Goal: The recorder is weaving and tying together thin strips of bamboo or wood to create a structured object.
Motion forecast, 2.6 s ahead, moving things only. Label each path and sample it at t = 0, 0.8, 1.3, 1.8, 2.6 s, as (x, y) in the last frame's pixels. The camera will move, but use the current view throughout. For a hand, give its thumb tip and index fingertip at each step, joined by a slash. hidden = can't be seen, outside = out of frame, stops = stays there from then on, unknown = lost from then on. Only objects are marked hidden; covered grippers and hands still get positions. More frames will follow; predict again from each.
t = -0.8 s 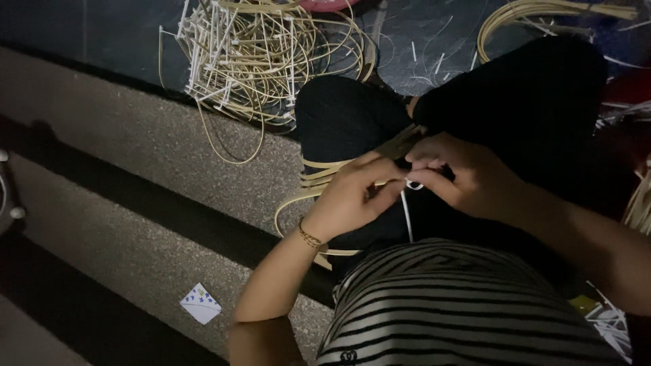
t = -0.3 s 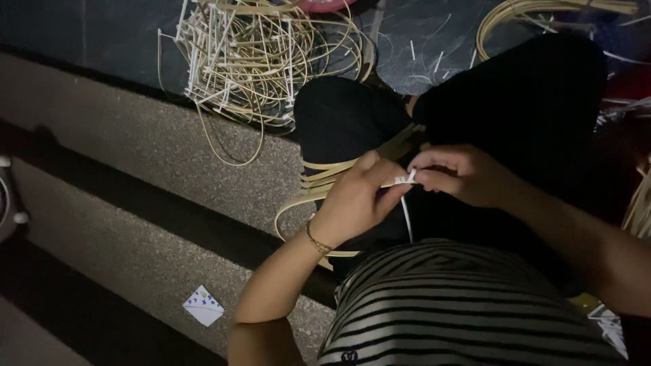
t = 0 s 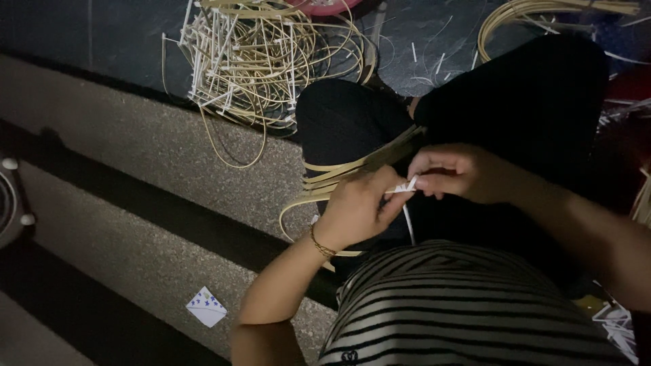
U-shaped bamboo frame with white crossbar: (407, 210) (405, 203) (397, 201) (362, 60) hidden
left hand: (410, 195)/(399, 187) (396, 189)/(408, 173) (374, 184)/(390, 169) (283, 103)/(280, 76) (359, 159)/(355, 148)
right hand: (419, 185)/(411, 183) (408, 194)/(394, 186) (407, 171)/(405, 168) (459, 132)/(422, 153) (474, 117)/(463, 108)

